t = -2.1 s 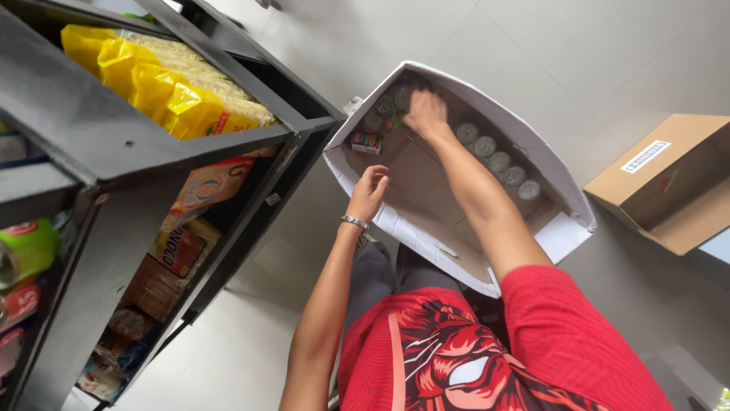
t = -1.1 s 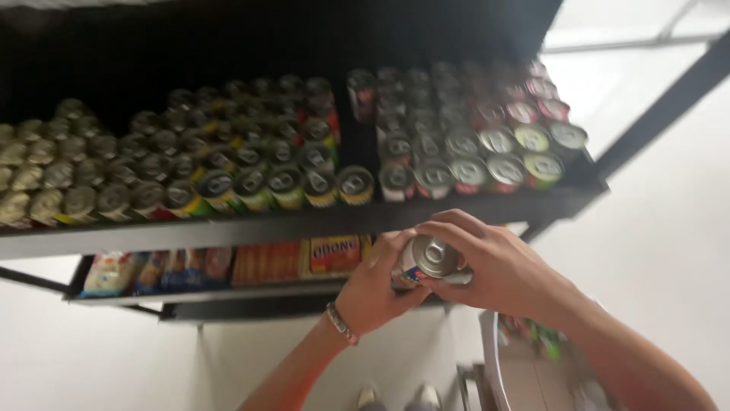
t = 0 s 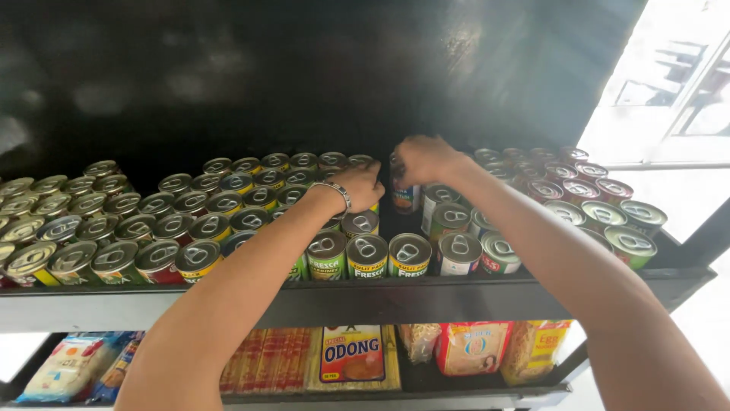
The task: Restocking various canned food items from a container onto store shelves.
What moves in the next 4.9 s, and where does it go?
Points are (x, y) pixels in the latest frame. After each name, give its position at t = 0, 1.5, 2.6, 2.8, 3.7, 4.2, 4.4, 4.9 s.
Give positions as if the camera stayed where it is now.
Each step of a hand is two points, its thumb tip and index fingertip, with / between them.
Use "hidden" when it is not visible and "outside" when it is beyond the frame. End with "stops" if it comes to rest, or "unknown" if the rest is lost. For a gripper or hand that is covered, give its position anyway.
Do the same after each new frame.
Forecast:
blue and red labeled can: outside outside outside outside (395, 148) (392, 187) (395, 191) hidden
left hand: (381, 185)/(376, 167) outside outside outside/(610, 383) (356, 158)/(360, 136) (375, 190)/(379, 146) (383, 200)/(385, 156) (631, 401)/(650, 383)
right hand: (400, 187)/(405, 166) outside outside outside/(711, 331) (397, 144)/(389, 113) (395, 193)/(389, 173) (396, 193)/(384, 166) outside

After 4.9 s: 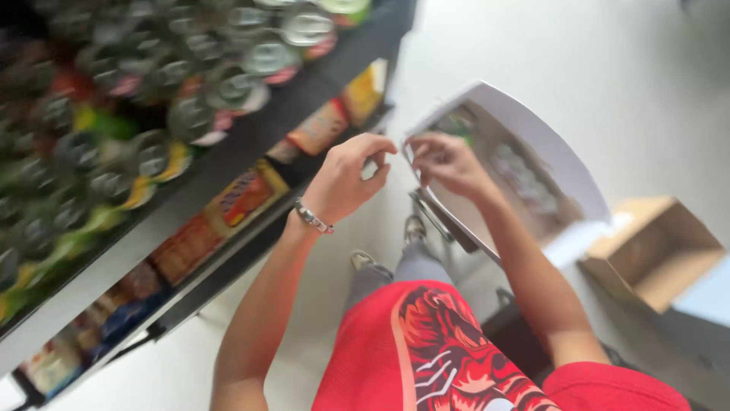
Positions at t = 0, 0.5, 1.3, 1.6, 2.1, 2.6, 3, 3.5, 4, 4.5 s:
red can: (431, 132) (431, 132) (421, 138) (452, 148) (396, 142) (314, 165) (349, 51) outside outside outside
left hand: (386, 163)/(391, 147) (441, 156)/(436, 134) (436, 131)/(411, 133) (439, 145)/(446, 146) (399, 173)/(378, 131) (328, 188)/(287, 151) (360, 92)/(318, 27) outside (335, 1)/outside (330, 7)/outside
right hand: (418, 164)/(410, 143) (485, 185)/(482, 177) (472, 187)/(470, 184) (484, 153)/(482, 147) (388, 160)/(390, 116) (304, 203)/(290, 131) (338, 87)/outside outside outside outside

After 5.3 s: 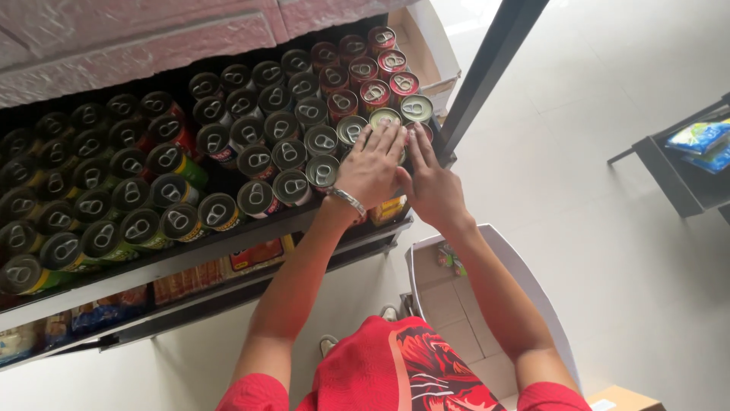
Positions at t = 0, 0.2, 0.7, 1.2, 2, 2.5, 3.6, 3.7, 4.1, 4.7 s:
light green can with silver lid: (462, 252) (462, 252) (462, 252) (462, 252) (459, 293) (301, 344) (183, 180) (191, 180) (177, 228) hidden
left hand: (396, 174)/(401, 128) (394, 170)/(401, 129) (422, 303)/(444, 284) (459, 271)/(444, 267) (453, 306)/(452, 284) (289, 375)/(280, 322) (182, 244)/(175, 230) (184, 245)/(175, 231) (181, 271)/(170, 255) (374, 345)/(382, 331)
right hand: (399, 171)/(414, 132) (401, 182)/(413, 143) (422, 313)/(437, 292) (479, 349)/(476, 342) (471, 316)/(487, 289) (283, 387)/(284, 327) (180, 204)/(155, 167) (185, 200)/(172, 171) (189, 253)/(183, 226) (439, 393)/(444, 383)

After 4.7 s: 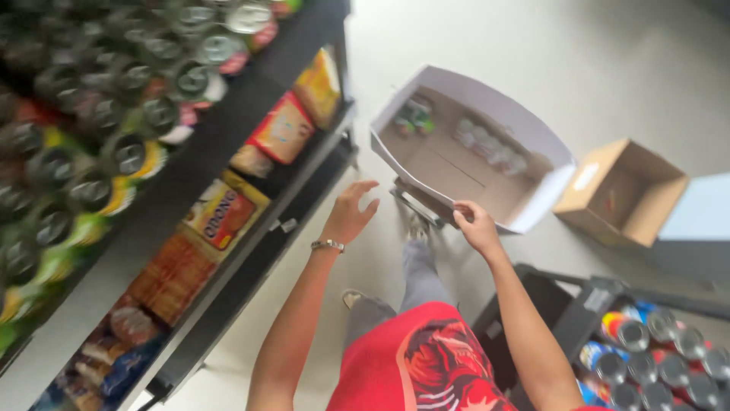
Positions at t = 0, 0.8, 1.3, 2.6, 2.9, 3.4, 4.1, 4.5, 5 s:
green can with gold lid: (421, 121) (421, 121) (428, 134) outside outside outside outside outside outside
left hand: (376, 201)/(376, 185) (418, 170)/(419, 160) (421, 163)/(421, 154) outside outside outside outside outside outside
right hand: (455, 214)/(455, 205) (426, 131)/(431, 118) (425, 136)/(434, 131) outside outside outside outside outside outside

